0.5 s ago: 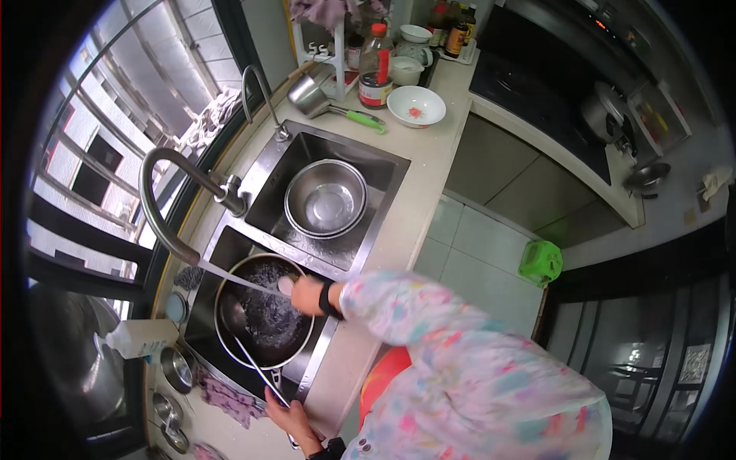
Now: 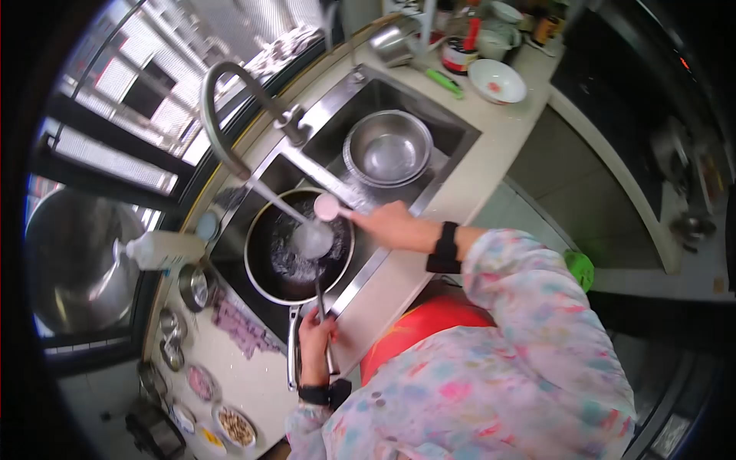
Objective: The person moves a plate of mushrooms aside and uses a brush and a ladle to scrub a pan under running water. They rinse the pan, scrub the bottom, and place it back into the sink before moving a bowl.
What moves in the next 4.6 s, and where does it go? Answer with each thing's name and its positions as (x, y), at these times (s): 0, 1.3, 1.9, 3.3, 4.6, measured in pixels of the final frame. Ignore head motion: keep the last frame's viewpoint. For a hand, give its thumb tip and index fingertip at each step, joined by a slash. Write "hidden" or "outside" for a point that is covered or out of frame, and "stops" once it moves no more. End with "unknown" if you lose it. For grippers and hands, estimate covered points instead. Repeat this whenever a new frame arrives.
black frying pan with steel handle: (299, 248) (299, 248) (293, 253) (279, 252) (279, 266)
long steel ladle: (317, 285) (322, 235) (321, 271) (348, 238) (400, 170)
pink dish brush: (343, 213) (387, 177) stops
left hand: (332, 321)/(322, 306) (333, 273)/(328, 267) (308, 359)/(307, 350) (288, 365)/(287, 338) (254, 322)/(264, 319)
right hand: (375, 232)/(351, 216) (357, 254)/(356, 260) (403, 284)/(390, 266) (410, 264)/(394, 245) (464, 206)/(457, 185)

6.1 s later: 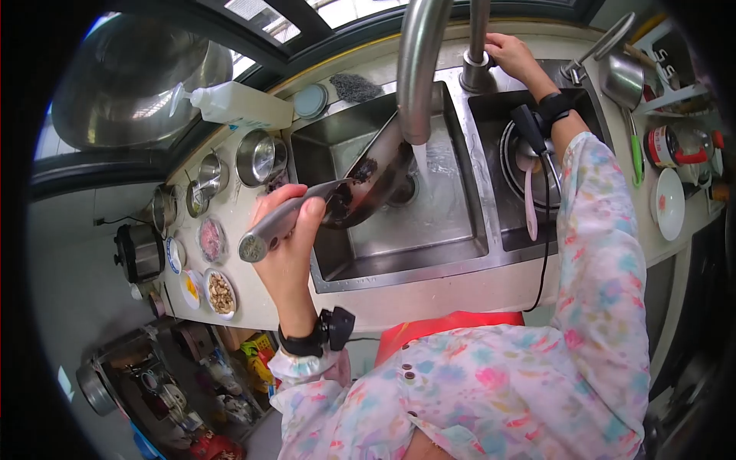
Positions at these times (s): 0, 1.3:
black frying pan with steel handle: (370, 178) (393, 197)
left hand: (314, 200)/(299, 193) (292, 257)/(288, 253)
right hand: (483, 44)/(481, 37) (515, 139)/(515, 117)

